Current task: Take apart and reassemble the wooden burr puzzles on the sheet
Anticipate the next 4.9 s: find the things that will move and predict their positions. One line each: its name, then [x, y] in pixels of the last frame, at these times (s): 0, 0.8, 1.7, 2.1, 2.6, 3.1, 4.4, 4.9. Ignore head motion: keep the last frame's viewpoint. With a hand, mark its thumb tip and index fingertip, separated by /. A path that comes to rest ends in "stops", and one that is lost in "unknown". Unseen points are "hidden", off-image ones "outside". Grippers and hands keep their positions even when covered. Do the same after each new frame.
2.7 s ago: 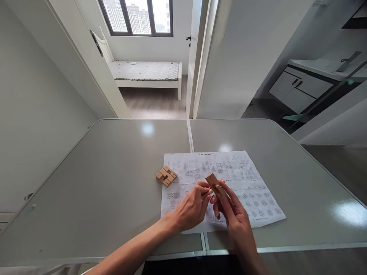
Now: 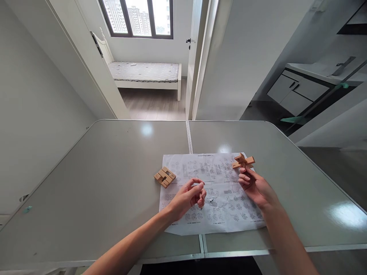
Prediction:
notched wooden block marked 1: [162, 180] [162, 180] [162, 180] [162, 179] [175, 173] [197, 178] [191, 175] [199, 169]
notched wooden block marked 2: [165, 177] [165, 177] [165, 177] [165, 175] [179, 171] [202, 176] [200, 178] [200, 178]
notched wooden block marked 3: [169, 173] [169, 173] [169, 173] [168, 172] [181, 169] [206, 175] [207, 174] [208, 172]
left hand: [204, 183]/[202, 186] [206, 186]/[205, 191] [173, 183]/[161, 168] [173, 178]/[161, 169] [183, 175]/[174, 165] [204, 183]/[203, 168] [198, 184]/[192, 164] [203, 175]/[198, 159]
right hand: [243, 167]/[244, 166] [241, 166]/[242, 170] [208, 176]/[208, 182] [207, 181]/[209, 188] [206, 178]/[208, 184] [212, 174]/[210, 170] [212, 181]/[206, 165] [208, 180]/[208, 164]

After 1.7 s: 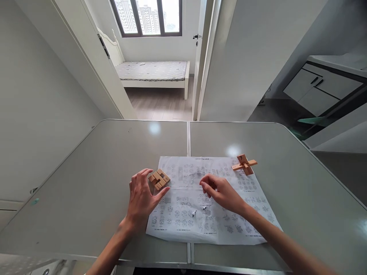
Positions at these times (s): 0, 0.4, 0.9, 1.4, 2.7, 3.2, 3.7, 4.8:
notched wooden block marked 1: [156, 183] [155, 183] [168, 178] [190, 184] [184, 181] [192, 177] [190, 175] hidden
notched wooden block marked 2: [159, 180] [159, 179] [173, 175] [196, 182] [193, 184] stops
notched wooden block marked 3: [163, 176] [163, 176] [176, 173] [201, 181] [202, 180] [201, 179] [193, 179] [189, 173]
left hand: [166, 187]/[154, 171] [166, 182]/[155, 171] [177, 180]/[168, 169] [198, 190]/[197, 173] [191, 190]/[186, 169] [195, 182]/[190, 165] [197, 179]/[188, 168] [191, 174]/[187, 163]
right hand: [201, 183]/[202, 189] [200, 188]/[201, 195] [200, 185]/[201, 192] [207, 181]/[205, 176] [206, 188]/[201, 170] [199, 189]/[202, 170] [188, 185]/[199, 170] [182, 178]/[191, 169]

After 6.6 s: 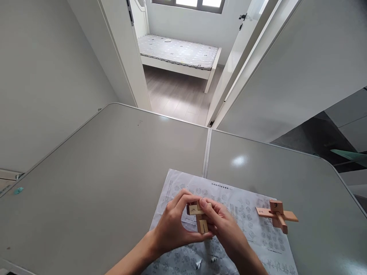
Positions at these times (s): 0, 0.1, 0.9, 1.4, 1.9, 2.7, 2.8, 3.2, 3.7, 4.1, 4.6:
notched wooden block marked 1: [202, 222] [201, 220] [193, 202] [195, 208] [198, 216] [199, 220] [199, 221] [201, 223] [249, 202] [253, 203] [234, 170]
notched wooden block marked 2: hidden hidden [211, 216] [203, 206] [196, 209] [199, 208] [199, 209] [207, 218] [248, 196] [252, 196] [234, 166]
notched wooden block marked 3: [196, 209] [195, 206] [191, 194] [191, 200] [190, 205] [192, 207] [192, 208] [194, 216] [253, 199] [259, 200] [240, 170]
left hand: [212, 233]/[204, 202] [212, 232]/[203, 200] [203, 212]/[193, 188] [204, 219]/[195, 196] [207, 227]/[197, 203] [212, 242]/[198, 201] [213, 244]/[198, 203] [213, 245]/[205, 204] [199, 205]/[201, 201] [194, 175]/[194, 179] [188, 165]/[188, 169]
right hand: [200, 199]/[199, 215] [203, 197]/[199, 212] [214, 223]/[209, 202] [203, 214]/[200, 196] [204, 213]/[191, 202] [205, 211]/[201, 213] [203, 211]/[204, 222] [207, 209]/[213, 238] [251, 206]/[245, 213] [257, 202]/[254, 212] [234, 192]/[234, 202]

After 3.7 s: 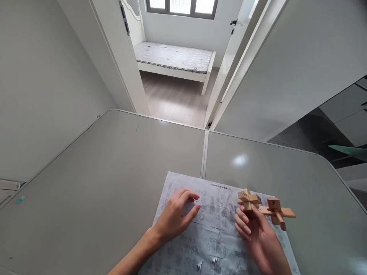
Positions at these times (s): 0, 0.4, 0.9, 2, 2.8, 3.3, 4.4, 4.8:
notched wooden block marked 1: [248, 202] [252, 202] [232, 169] stops
notched wooden block marked 2: [246, 196] [251, 196] [232, 165] stops
notched wooden block marked 3: [252, 199] [257, 199] [237, 170] stops
left hand: [198, 206]/[200, 202] [193, 177]/[193, 181] [187, 167]/[186, 172] [177, 151]/[176, 156] stops
right hand: [249, 205]/[243, 213] [255, 202]/[252, 211] [232, 193]/[232, 203] [219, 180]/[215, 188] stops

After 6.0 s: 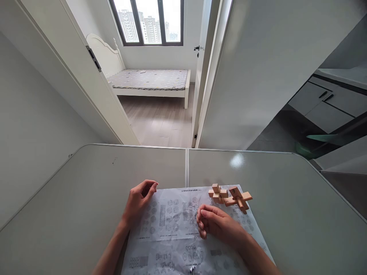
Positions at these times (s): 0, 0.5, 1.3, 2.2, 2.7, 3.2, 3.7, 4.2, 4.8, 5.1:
flat-slat wooden cross puzzle: [239, 199] [239, 199] [239, 199] [239, 199] [238, 199] [198, 226] [169, 239] [175, 223] [175, 221] [176, 220]
left hand: [157, 185]/[157, 189] [157, 185]/[157, 189] [157, 185]/[157, 189] [157, 185]/[157, 189] [156, 186]/[157, 190] [167, 223]/[177, 202] outside/[182, 221] [184, 250]/[176, 206] [185, 245]/[177, 205] [184, 246]/[177, 207]
right hand: [202, 211]/[201, 220] [201, 211]/[201, 220] [201, 211]/[201, 220] [250, 199]/[251, 227] [243, 203]/[253, 229] [199, 246]/outside [176, 247]/outside [182, 215]/[182, 220] [181, 215]/[179, 216] [182, 214]/[180, 213]

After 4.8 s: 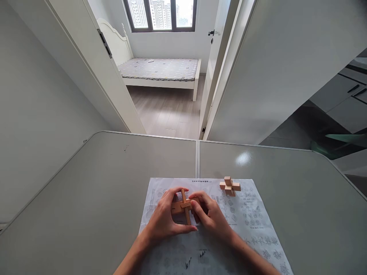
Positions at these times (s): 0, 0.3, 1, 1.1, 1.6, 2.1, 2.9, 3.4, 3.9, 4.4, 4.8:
flat-slat wooden cross puzzle: [185, 206] [186, 206] [188, 205] [187, 207] [182, 201] [171, 192] [173, 196] [183, 205] [186, 213] [187, 211] [191, 209]
flat slotted wooden slat: hidden hidden [182, 203] [188, 201] [197, 188] [185, 196] [186, 208] [178, 209] stops
left hand: [194, 229]/[187, 192] [193, 230]/[187, 193] [193, 227]/[183, 192] [192, 226]/[183, 191] [189, 217]/[180, 188] [173, 204]/[170, 182] [165, 203]/[177, 187] [183, 223]/[184, 191] [190, 235]/[187, 195] [190, 236]/[188, 193] [192, 236]/[189, 195]
right hand: [192, 201]/[189, 202] [192, 201]/[190, 200] [198, 198]/[193, 196] [200, 196]/[195, 195] [207, 190]/[201, 190] [196, 197]/[193, 196] [192, 206]/[188, 199] [186, 215]/[185, 203] [189, 216]/[185, 203] [192, 210]/[187, 199] [196, 206]/[192, 201]

